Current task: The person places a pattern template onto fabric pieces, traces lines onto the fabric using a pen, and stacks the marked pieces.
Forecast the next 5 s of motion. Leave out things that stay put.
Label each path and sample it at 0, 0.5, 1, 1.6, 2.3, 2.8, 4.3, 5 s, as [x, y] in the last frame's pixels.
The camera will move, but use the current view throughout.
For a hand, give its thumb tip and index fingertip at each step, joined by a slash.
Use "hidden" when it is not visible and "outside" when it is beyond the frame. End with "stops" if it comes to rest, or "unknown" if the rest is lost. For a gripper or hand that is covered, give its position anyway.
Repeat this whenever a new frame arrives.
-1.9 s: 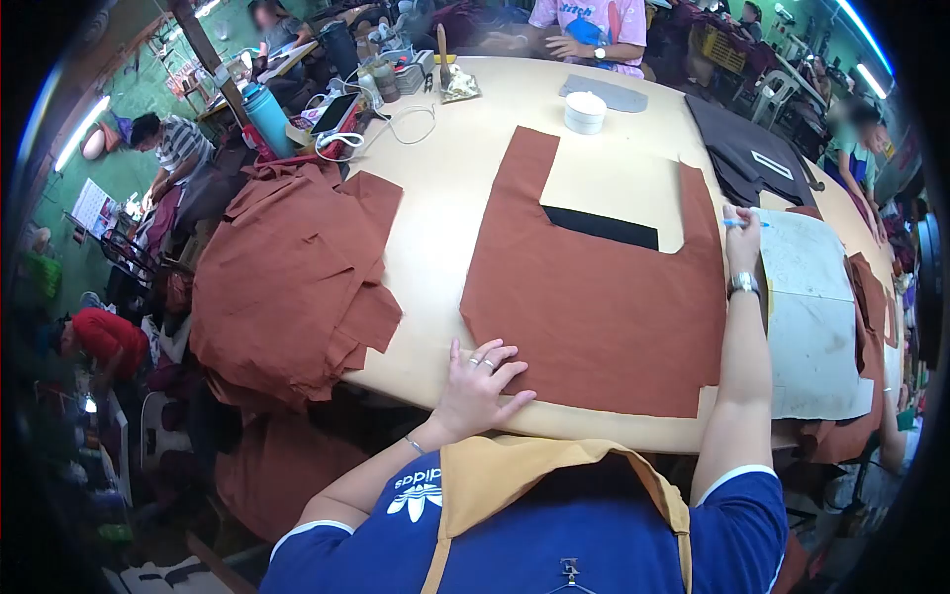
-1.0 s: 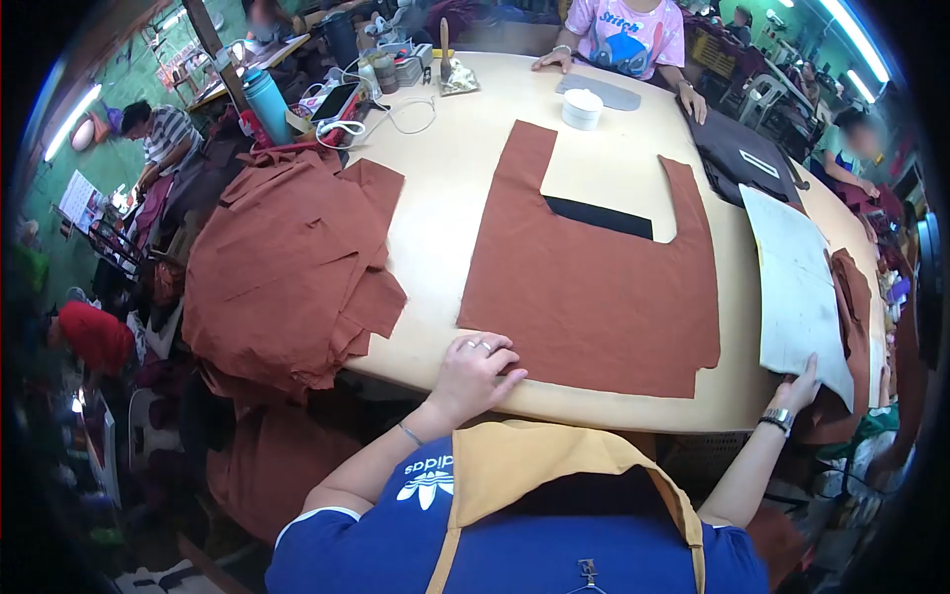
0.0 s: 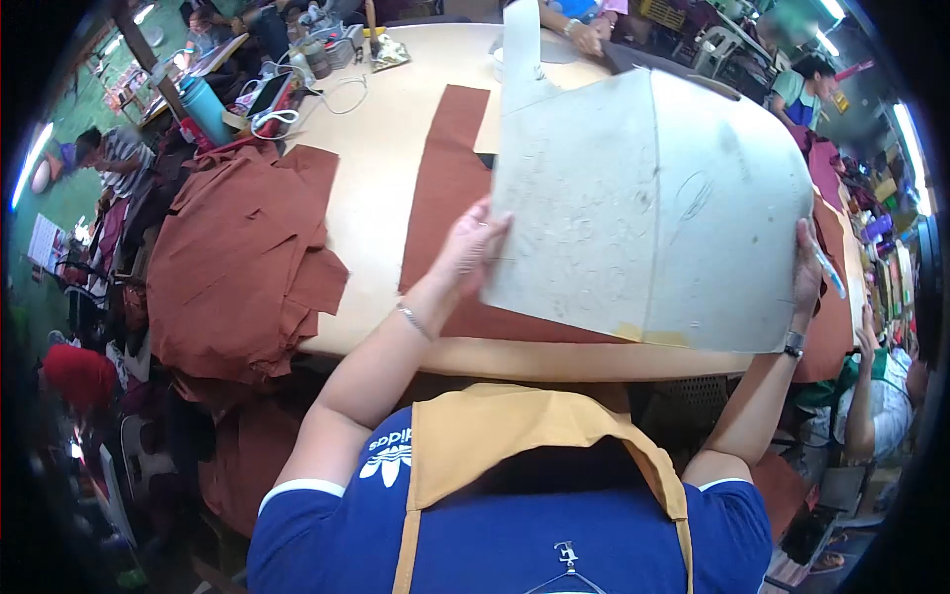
pale grey pattern template: [650, 215] [545, 260] [553, 249] [553, 255] [549, 254] [558, 256] [553, 255] [545, 252]
blue ballpoint pen: [827, 269] [684, 267] [683, 265] [689, 264] [692, 266] [682, 270] [592, 179] [593, 169]
left hand: [511, 215]/[507, 196] [417, 252]/[407, 234] [423, 244]/[408, 222] [416, 243]/[405, 222] [420, 246]/[407, 224] [417, 246]/[408, 224] [534, 205]/[534, 177] [510, 208]/[491, 183]
right hand: [803, 219]/[790, 197] [659, 257]/[671, 245] [661, 257]/[674, 247] [668, 260]/[674, 251] [670, 256]/[678, 246] [672, 259]/[678, 247] [567, 178]/[571, 178] [568, 162]/[568, 159]

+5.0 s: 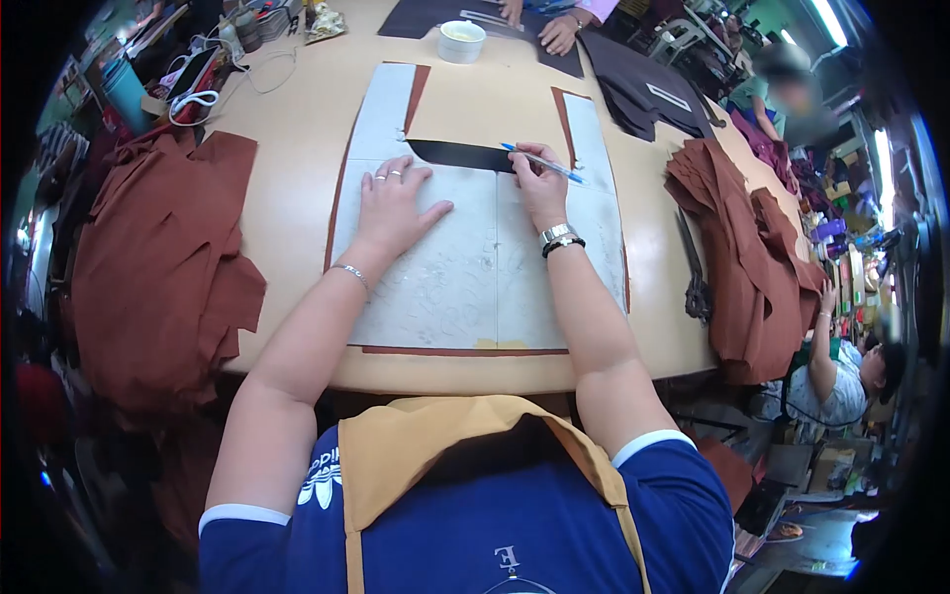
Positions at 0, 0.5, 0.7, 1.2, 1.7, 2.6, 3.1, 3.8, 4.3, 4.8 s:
pale grey pattern template: [482, 255] [473, 270] [471, 270] [478, 259] [494, 258] [491, 262] [492, 283] [709, 238] stops
blue ballpoint pen: [542, 162] [447, 126] [443, 128] [506, 135] [618, 176] [635, 264] [685, 302] [686, 293] [627, 277] [627, 279]
rust-brown fabric piece: [468, 352] [468, 352] [468, 352] [468, 352] [468, 352] [468, 352] [468, 352] [464, 244] [83, 477] [96, 486]
left hand: [444, 205]/[425, 176] [445, 203]/[420, 170] [447, 202]/[418, 166] [446, 204]/[422, 173] [445, 204]/[423, 174] [448, 220]/[426, 186] [361, 206]/[323, 179] [314, 168]/[340, 167] unknown
right hand: [514, 154]/[514, 150] [421, 132]/[424, 132] [418, 134]/[422, 135] [477, 132]/[477, 134] [593, 168]/[593, 170] [619, 254]/[629, 247] [668, 278]/[670, 267] [679, 281]/[701, 266] [614, 268]/[621, 249] [617, 268]/[626, 250]

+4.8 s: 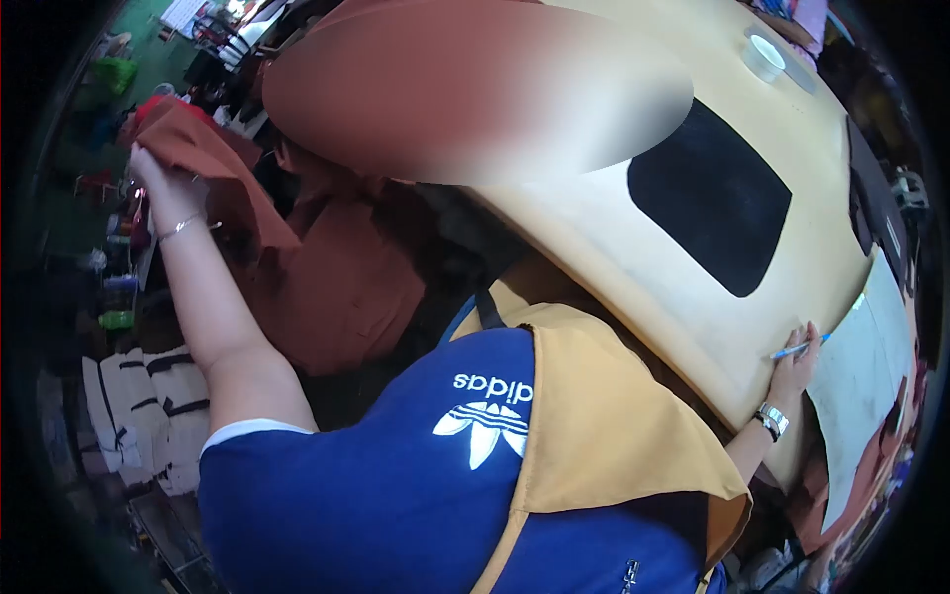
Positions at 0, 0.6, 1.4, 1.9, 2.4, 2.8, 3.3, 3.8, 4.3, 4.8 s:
rust-brown fabric piece: [215, 171] [345, 284] hidden hidden hidden hidden hidden hidden hidden hidden
left hand: [136, 132]/[154, 112] [172, 143]/[187, 126] unknown
right hand: [797, 332]/[810, 323] [889, 376]/[904, 350] unknown

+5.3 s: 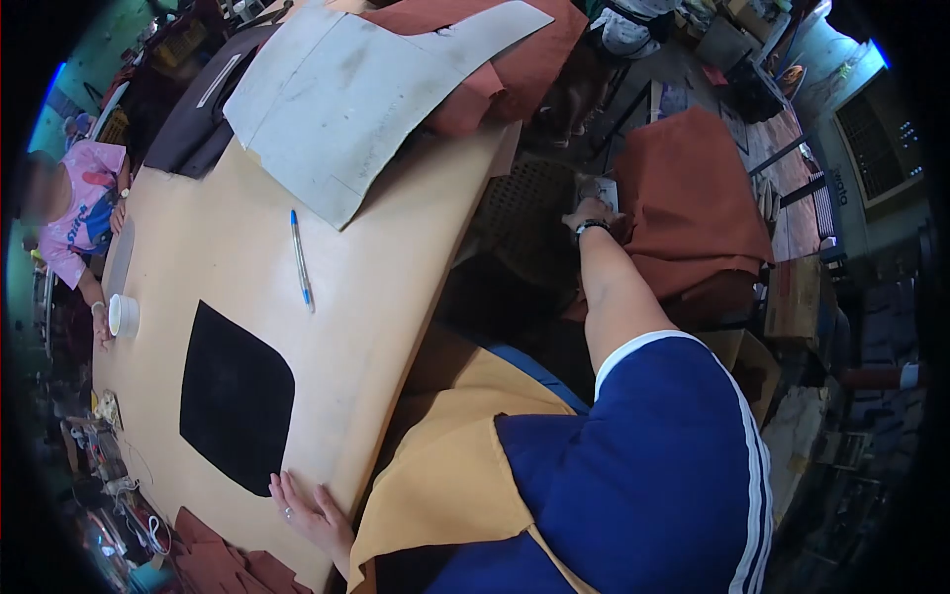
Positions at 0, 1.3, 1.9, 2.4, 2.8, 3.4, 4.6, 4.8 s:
blue ballpoint pen: [301, 260] [301, 260] [301, 260] [301, 260] [301, 260] hidden [340, 262] [347, 280]
rectangular metal can: [597, 198] [579, 196] [550, 212] [301, 479] [61, 387] hidden hidden hidden
left hand: [313, 486]/[282, 473] [315, 484]/[283, 473] [318, 487]/[284, 475] [317, 491]/[276, 481] [315, 493]/[274, 484] [317, 497]/[277, 488] outside [214, 586]/[213, 585]
right hand: [570, 220]/[592, 199] [564, 216]/[569, 187] [551, 237]/[561, 172] [601, 129]/outside [87, 184]/[103, 96] [232, 339]/[203, 318] [312, 254]/[306, 274] [294, 289]/[289, 281]

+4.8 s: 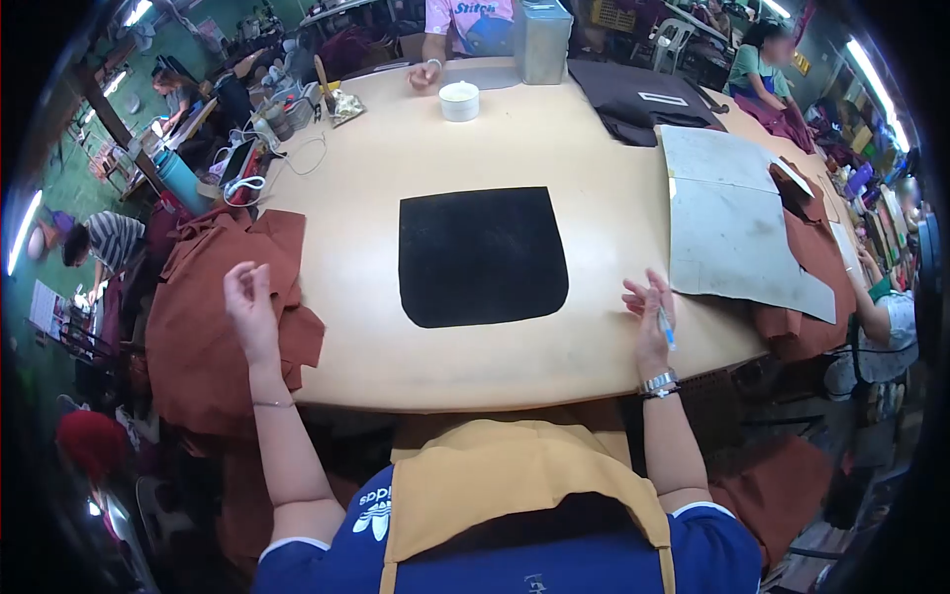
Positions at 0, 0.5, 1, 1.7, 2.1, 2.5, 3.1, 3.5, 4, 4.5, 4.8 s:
pale grey pattern template: [727, 215] [727, 215] [727, 215] [727, 215] [727, 215] [727, 215] [727, 215] [727, 215] [727, 215] [734, 208] [721, 173]
blue ballpoint pen: [663, 321] [651, 307] [663, 308] [547, 313] [667, 322] [629, 151] [679, 126] [619, 322] [701, 337] [749, 277] [783, 224]
rust-brown fabric piece: [223, 312] [233, 305] [433, 268] [461, 275] [480, 337] [489, 252] [484, 83] [499, 267] [503, 297] [522, 376] [522, 376]
left hand: [252, 277]/[246, 273] [235, 303]/[231, 304] [480, 265]/[470, 221] [460, 335]/[453, 328] [345, 364]/[336, 350] [340, 174]/[343, 164] [328, 141]/[333, 124] [400, 343]/[411, 331] [406, 375]/[413, 364] [434, 392]/[411, 369] [401, 336]/[395, 330]
right hand: [655, 289]/[642, 277] [644, 284]/[630, 283] [655, 285]/[650, 277] [548, 317]/[535, 299] [631, 322]/[623, 301] [615, 144]/[602, 130] [657, 128]/[648, 106] [613, 322]/[606, 312] [681, 316]/[706, 305] [744, 249]/[746, 252] [767, 173]/[760, 159]

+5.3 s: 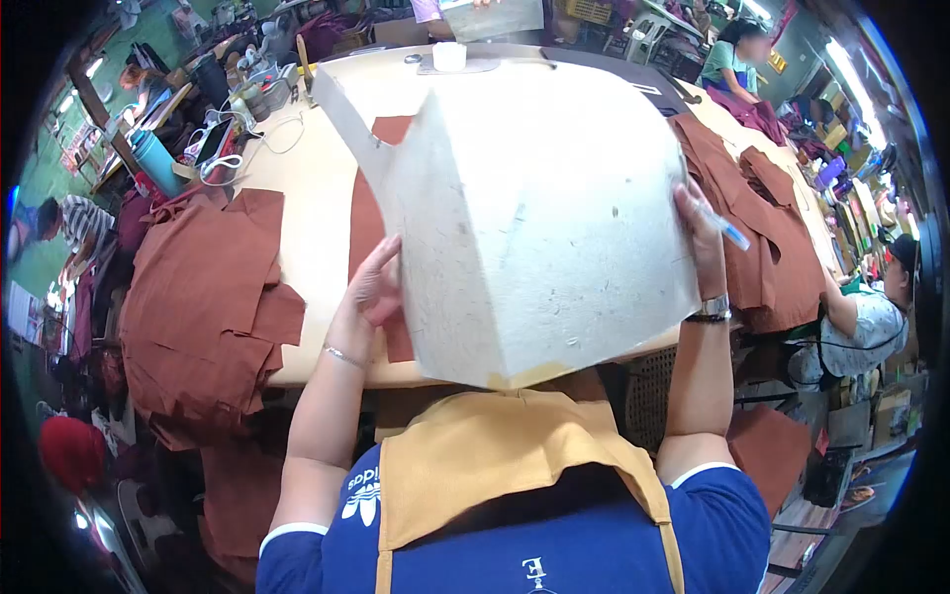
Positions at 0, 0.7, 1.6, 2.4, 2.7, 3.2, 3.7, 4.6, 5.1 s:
pale grey pattern template: [534, 230] [500, 266] [509, 260] [482, 267] [481, 266] [493, 261] [493, 257] [454, 245] [447, 246]
blue ballpoint pen: [720, 224] [636, 261] [649, 264] [644, 266] [643, 266] [621, 219] [521, 186] [460, 168] [432, 170]
left hand: [391, 234]/[407, 227] [374, 252]/[354, 230] [366, 252]/[348, 231] [369, 253]/[353, 236] [370, 255]/[352, 238] [463, 219]/[456, 183] [474, 226]/[469, 193] [450, 235]/[421, 197] [451, 234]/[415, 190]
right hand: [681, 188]/[660, 168] [605, 264]/[623, 243] [626, 253]/[631, 249] [621, 260]/[628, 247] [622, 258]/[628, 246] [618, 198]/[597, 196] [499, 188]/[503, 190] [434, 173]/[436, 173] [410, 176]/[414, 177]

